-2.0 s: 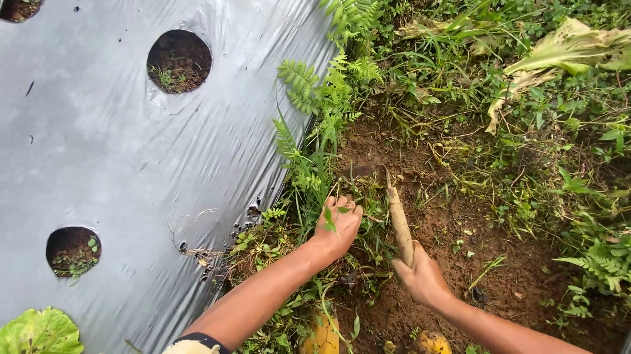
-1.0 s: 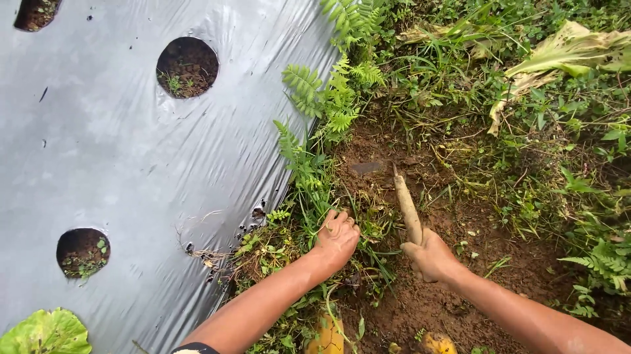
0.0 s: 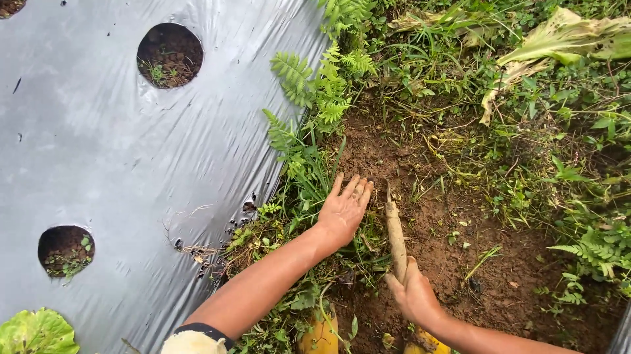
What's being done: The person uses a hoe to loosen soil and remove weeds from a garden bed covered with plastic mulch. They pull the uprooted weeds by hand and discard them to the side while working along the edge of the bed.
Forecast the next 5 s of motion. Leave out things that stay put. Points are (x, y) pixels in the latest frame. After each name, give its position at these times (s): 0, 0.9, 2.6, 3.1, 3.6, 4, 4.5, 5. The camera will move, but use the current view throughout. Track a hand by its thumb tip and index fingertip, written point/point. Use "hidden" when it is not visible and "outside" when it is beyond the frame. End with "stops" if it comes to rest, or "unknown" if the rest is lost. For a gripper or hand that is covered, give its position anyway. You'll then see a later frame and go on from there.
small hoe with wooden handle: (394, 224) (431, 200) (381, 203) (380, 221) (376, 255) (376, 260) (399, 208) (389, 238)
left hand: (347, 216)/(372, 186) (340, 214)/(350, 214) (329, 233)/(338, 223) (322, 272)/(325, 273) (342, 286)/(341, 290) (317, 271)/(343, 244) (320, 292)/(343, 273) (321, 277)/(342, 257)
right hand: (389, 276)/(398, 267) (416, 255)/(424, 250) (393, 241)/(402, 229) (390, 273)/(393, 258) (395, 305)/(399, 287) (392, 313)/(398, 293) (401, 261)/(408, 254) (394, 290)/(398, 278)

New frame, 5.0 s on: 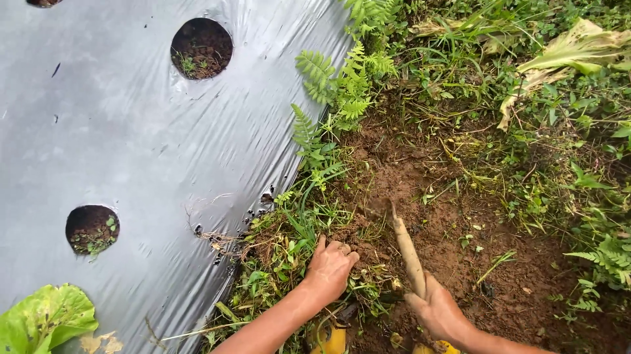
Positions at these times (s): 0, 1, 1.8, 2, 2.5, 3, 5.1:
small hoe with wooden handle: (404, 239) (395, 189) (408, 152) (391, 173) (386, 179) (393, 162) (426, 139)
clump of fern and grass weeds: (309, 139) (309, 139) (282, 157) (273, 184) (281, 202) (284, 205) (294, 220)
left hand: (335, 274)/(357, 255) (329, 235)/(345, 221) (315, 182)/(310, 168) (313, 191)/(304, 182) (312, 215)/(305, 213) (313, 217)/(310, 211) (326, 235)/(323, 253)
right hand: (408, 291)/(412, 280) (396, 232)/(398, 232) (395, 207)/(397, 203) (396, 226)/(400, 218) (397, 230)/(397, 222) (391, 215)/(395, 201) (405, 201)/(409, 195)

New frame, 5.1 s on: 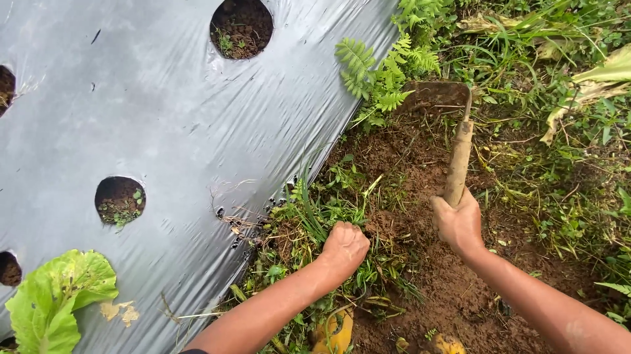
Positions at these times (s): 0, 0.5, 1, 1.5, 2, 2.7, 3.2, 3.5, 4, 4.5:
small hoe with wooden handle: (461, 146) (433, 191) (421, 199) (431, 193) (403, 177) (389, 170) (396, 173) (398, 170) (389, 177) (381, 201)
clump of fern and grass weeds: (315, 214) (313, 214) (303, 203) stops
left hand: (343, 232)/(338, 250) (345, 242)/(343, 243) (346, 182)/(335, 159) (339, 196)/(333, 191) (339, 187)/(346, 201) (344, 197)/(347, 209) (350, 201)/(352, 210) (354, 209)/(351, 218) (357, 233)/(346, 225) (349, 229)/(338, 215)
right hand: (431, 207)/(435, 201) (429, 249)/(438, 235) (426, 253)/(429, 244) (429, 241)/(442, 225) (423, 205)/(427, 189) (418, 186)/(415, 174) (413, 191)/(412, 179) (413, 214)/(415, 196) (407, 229)/(406, 214) (407, 252)/(403, 231)

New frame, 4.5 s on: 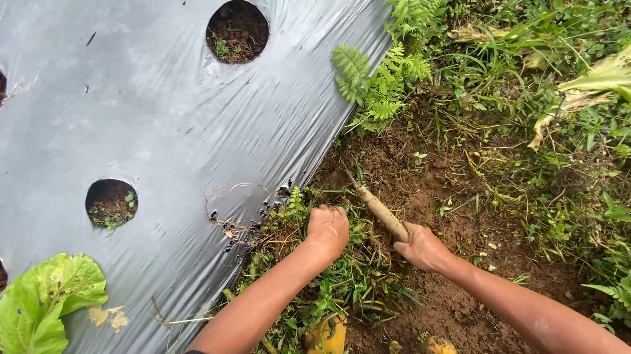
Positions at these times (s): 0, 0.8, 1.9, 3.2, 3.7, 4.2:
small hoe with wooden handle: (375, 205) (449, 212) (475, 202) (550, 264) (601, 275) outside
left hand: (343, 233)/(332, 219) (396, 285)/(409, 240) (332, 216)/(323, 201) (455, 208)/(463, 195) (536, 164)/(528, 160) outside
right hand: (400, 256)/(396, 235) (441, 263)/(453, 248) (456, 260)/(480, 246) (535, 288)/(514, 289) (581, 313)/(573, 304) outside

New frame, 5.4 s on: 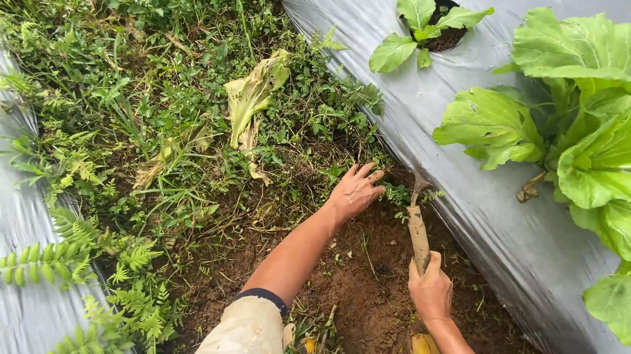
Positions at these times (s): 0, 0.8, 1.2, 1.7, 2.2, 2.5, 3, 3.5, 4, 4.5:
small hoe with wooden handle: (416, 224) (403, 215) (397, 208) (405, 225) (404, 236) (407, 243) (400, 248) (397, 199) (382, 179) (382, 192)
left hand: (370, 192)/(388, 187) (354, 193)/(364, 191) (343, 197)/(350, 197) (339, 195)/(339, 201) (336, 193)/(340, 198) (336, 194)/(335, 203) (332, 191)/(338, 196) (331, 192)/(332, 200) (334, 190)/(328, 199) (328, 192)/(320, 207)
right hand: (411, 262)/(423, 256) (405, 248)/(416, 240) (401, 245)/(412, 235) (407, 263)/(420, 253) (405, 272)/(415, 264) (415, 279)/(423, 270) (394, 280)/(400, 279) (394, 230)/(404, 222) (389, 225)/(398, 215) (387, 231)/(395, 223)

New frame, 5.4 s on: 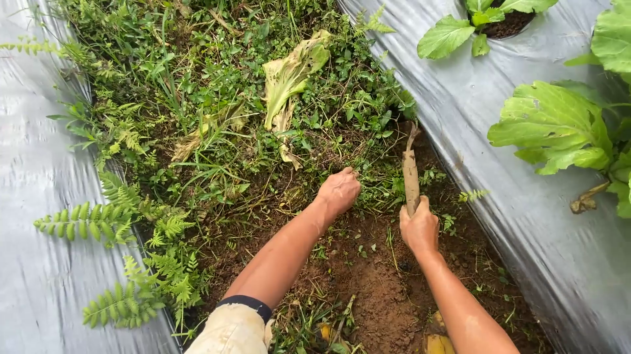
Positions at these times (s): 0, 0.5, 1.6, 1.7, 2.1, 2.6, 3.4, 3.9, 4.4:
small hoe with wooden handle: (410, 171) (407, 192) (426, 213) (424, 221) (434, 208) (437, 212) (408, 246) (402, 257) (402, 257)
left hand: (358, 187)/(344, 198) (341, 191)/(337, 202) (375, 193)/(374, 191) (372, 194)/(369, 192) (361, 198)/(360, 196) (356, 198)/(360, 195) (351, 186)/(353, 191) stops
right hand: (400, 210)/(413, 205) (398, 228)/(402, 230) (414, 246)/(421, 245) (409, 254)/(415, 255) (419, 244)/(427, 244) (427, 253)/(433, 252) (385, 274)/(386, 275) (422, 202)/(435, 224) (418, 216)/(423, 214)

